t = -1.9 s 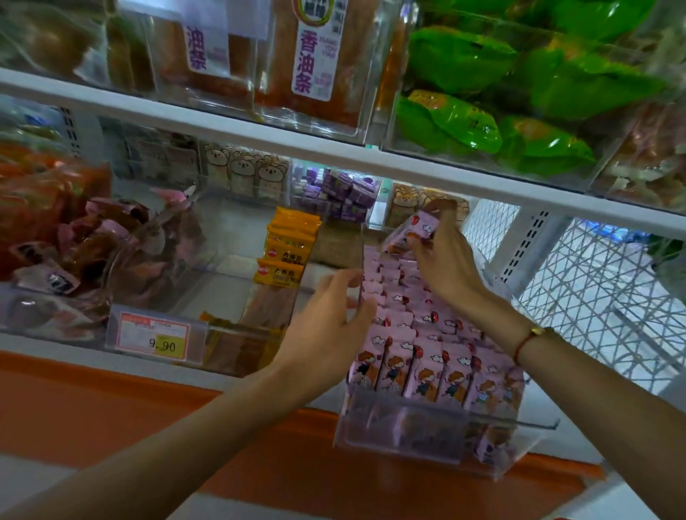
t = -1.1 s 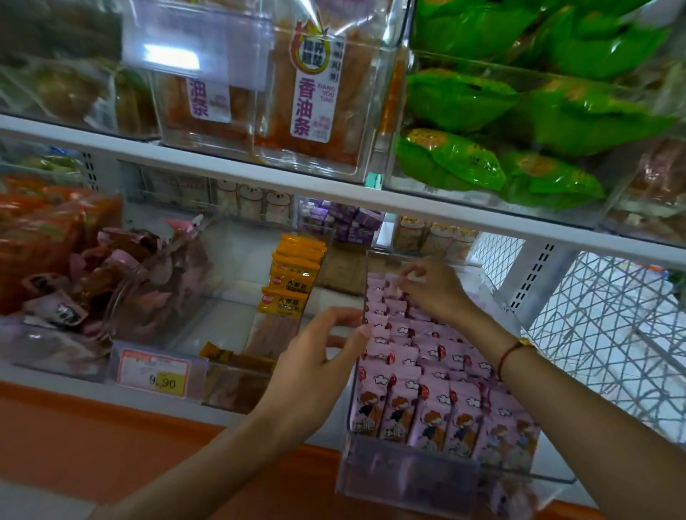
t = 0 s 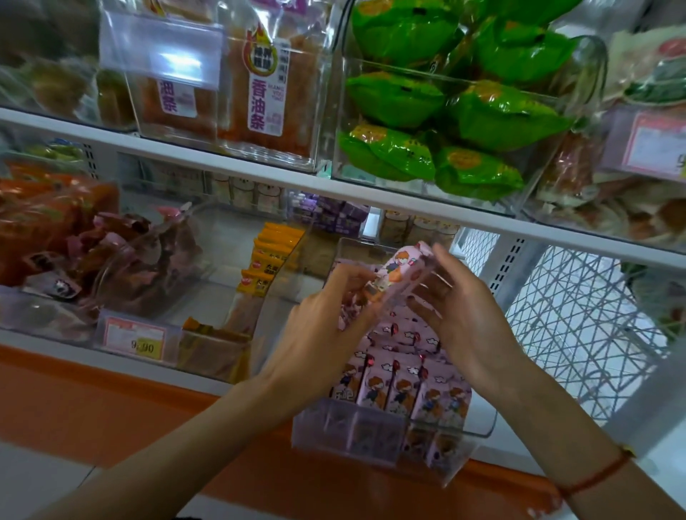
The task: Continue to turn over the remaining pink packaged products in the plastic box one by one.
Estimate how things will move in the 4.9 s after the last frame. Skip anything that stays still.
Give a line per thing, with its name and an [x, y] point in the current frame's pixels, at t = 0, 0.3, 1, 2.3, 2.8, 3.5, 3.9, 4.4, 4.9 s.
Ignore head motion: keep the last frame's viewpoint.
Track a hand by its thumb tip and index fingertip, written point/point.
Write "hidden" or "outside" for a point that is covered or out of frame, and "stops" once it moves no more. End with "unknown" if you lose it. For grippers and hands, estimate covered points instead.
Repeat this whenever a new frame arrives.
pink cartoon snack packet: [392, 278] [382, 264] [350, 305] [344, 305] [384, 252] [436, 257] [406, 247] [367, 273] hidden
left hand: [382, 305]/[379, 275] [366, 275]/[379, 257] [340, 295]/[357, 320] [332, 331]/[334, 283] [321, 327]/[332, 282] [377, 280]/[369, 282] [369, 284]/[351, 288] [334, 314]/[331, 276] [324, 325]/[321, 289]
right hand: [427, 249]/[408, 261] [394, 250]/[380, 241] [362, 275]/[370, 281] [354, 325]/[372, 278] [383, 257]/[398, 232] [441, 254]/[469, 246] [410, 243]/[430, 229] [362, 278]/[362, 280] [357, 268]/[353, 273]

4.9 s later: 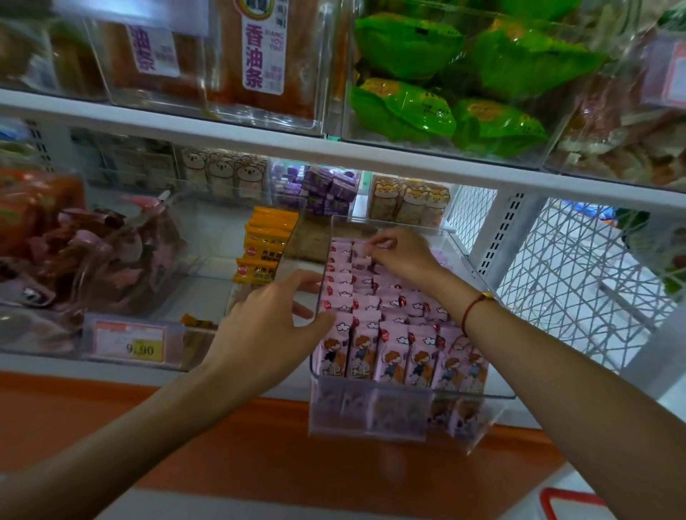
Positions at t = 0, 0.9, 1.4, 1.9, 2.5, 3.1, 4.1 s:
pink cartoon snack packet: [363, 253] [389, 298] [381, 289] [379, 292] [367, 264] [355, 258] [356, 232]
left hand: [343, 304]/[333, 267] [403, 345]/[389, 274] [401, 323]/[383, 261] [383, 291]/[398, 290] [376, 291]/[362, 248] [347, 267]/[323, 228] [358, 222]/[351, 191]
right hand: [361, 245]/[358, 250] [430, 257]/[417, 261] [385, 272]/[398, 257] [391, 267]/[384, 251] [385, 290]/[385, 228] [395, 285]/[391, 242] [366, 285]/[360, 267]

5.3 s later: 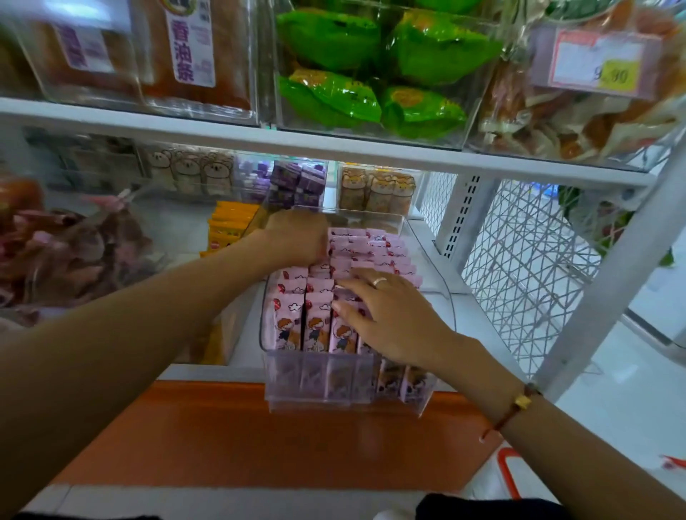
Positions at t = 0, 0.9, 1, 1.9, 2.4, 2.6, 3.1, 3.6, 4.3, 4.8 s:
pink cartoon snack packet: hidden [327, 250] [329, 251] [330, 233] [334, 258] [330, 231] [307, 227] [322, 239] [292, 220] [313, 227]
left hand: [326, 247]/[320, 244] [289, 228]/[292, 199] [301, 258]/[302, 218] [325, 263]/[322, 221] [324, 265]/[337, 253] [323, 259]/[315, 206] [308, 243]/[306, 218] [298, 240]/[294, 206] [282, 212]/[272, 186] [316, 213]/[319, 189]
right hand: [332, 299]/[331, 273] [315, 245]/[322, 230] [327, 245]/[327, 239] [329, 246]/[339, 220] [335, 238]/[349, 217] [333, 246]/[344, 200] [311, 282]/[339, 213] [339, 252]/[332, 235] [329, 265]/[320, 254] [310, 288]/[312, 267]

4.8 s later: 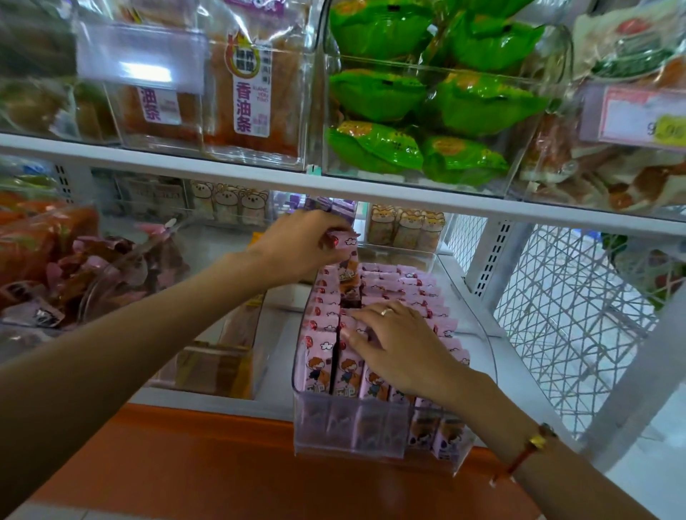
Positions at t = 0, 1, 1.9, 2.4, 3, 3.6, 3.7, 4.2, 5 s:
pink cartoon snack packet: hidden hidden [354, 288] [384, 296] [392, 293] [373, 310] [372, 311] [361, 300] [349, 284]
left hand: [351, 252]/[355, 228] [354, 291]/[358, 289] [352, 250]/[351, 247] [343, 291]/[346, 267] [362, 309]/[370, 263] [372, 301]/[390, 322] [372, 303]/[384, 313] [352, 307]/[362, 270] [340, 271]/[333, 258]
right hand: [342, 327]/[344, 304] [364, 332]/[363, 299] [363, 305]/[381, 255] [383, 289]/[383, 279] [379, 301]/[372, 309] [381, 285]/[366, 296] [380, 285]/[364, 297] [360, 327]/[375, 286] [385, 302]/[383, 270]

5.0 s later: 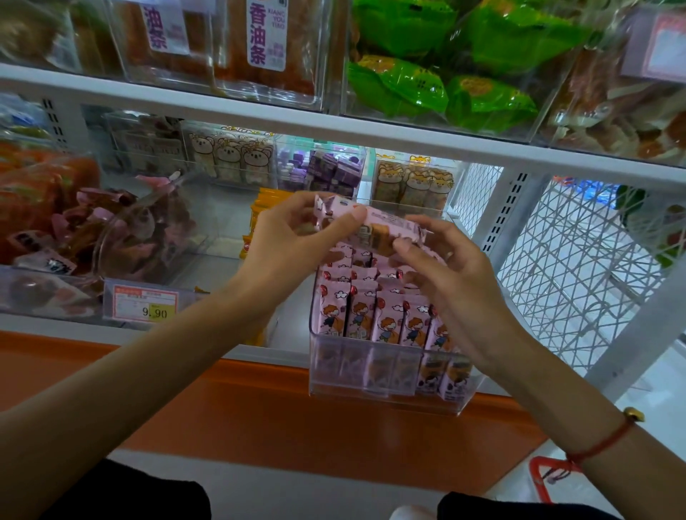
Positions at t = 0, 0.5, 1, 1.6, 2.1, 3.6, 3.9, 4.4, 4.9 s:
pink cartoon snack packet: [371, 226] [344, 204] [360, 228] [365, 261] hidden hidden hidden hidden hidden
pink cartoon snack packet: hidden hidden hidden [364, 273] [365, 275] [397, 235] [387, 256] [390, 263] [378, 247]
left hand: [359, 216]/[351, 205] [338, 204]/[341, 183] [360, 226]/[363, 208] [375, 251]/[378, 245] [377, 270]/[374, 258] [395, 253]/[382, 222] [391, 283]/[386, 230] [389, 251]/[399, 249] [373, 260]/[378, 224]
right hand: [405, 246]/[400, 218] [377, 260]/[375, 242] [346, 308]/[355, 271] [362, 308]/[365, 259] [373, 297]/[366, 273] [399, 247]/[383, 237] [389, 252]/[398, 240] [398, 236]/[391, 231] [379, 270]/[398, 234]

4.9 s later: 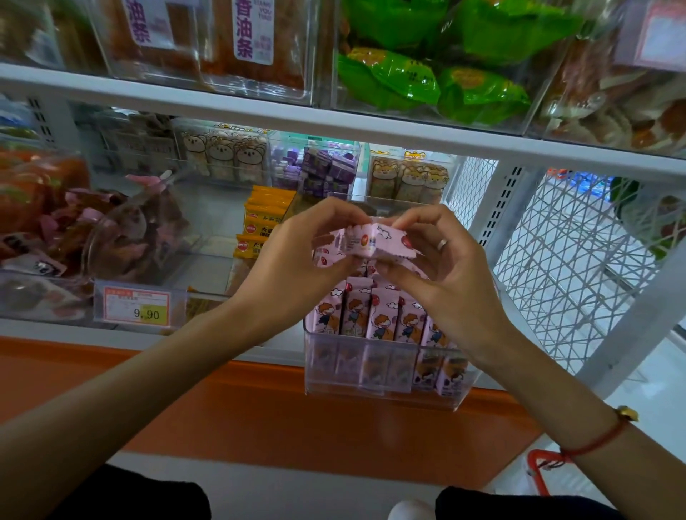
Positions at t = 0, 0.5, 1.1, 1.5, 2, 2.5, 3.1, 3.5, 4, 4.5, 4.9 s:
pink cartoon snack packet: [371, 242] [357, 219] [366, 230] [340, 226] [349, 234] [360, 262] [357, 291] [355, 312] [355, 312] hidden hidden
pink cartoon snack packet: [355, 311] [355, 311] [355, 311] [355, 311] [355, 311] [355, 311] [359, 316] [355, 256] [394, 264] [396, 275] [397, 266]
left hand: [367, 256]/[371, 220] [374, 239]/[346, 200] [363, 224]/[357, 229] [345, 228]/[328, 192] [358, 234]/[349, 195] [366, 272]/[365, 247] [374, 286]/[366, 268] [346, 192]/[345, 192] [363, 233]/[351, 210] [376, 278]/[377, 249] [390, 281]/[385, 229]
right hand: [373, 266]/[392, 229] [367, 260]/[376, 221] [406, 232]/[401, 221] [374, 278]/[381, 265] [358, 299]/[359, 278] [359, 301]/[362, 266] [369, 304]/[378, 261] [367, 297]/[379, 254] [387, 245]/[378, 246] [394, 251]/[384, 248] [393, 243]/[393, 234]

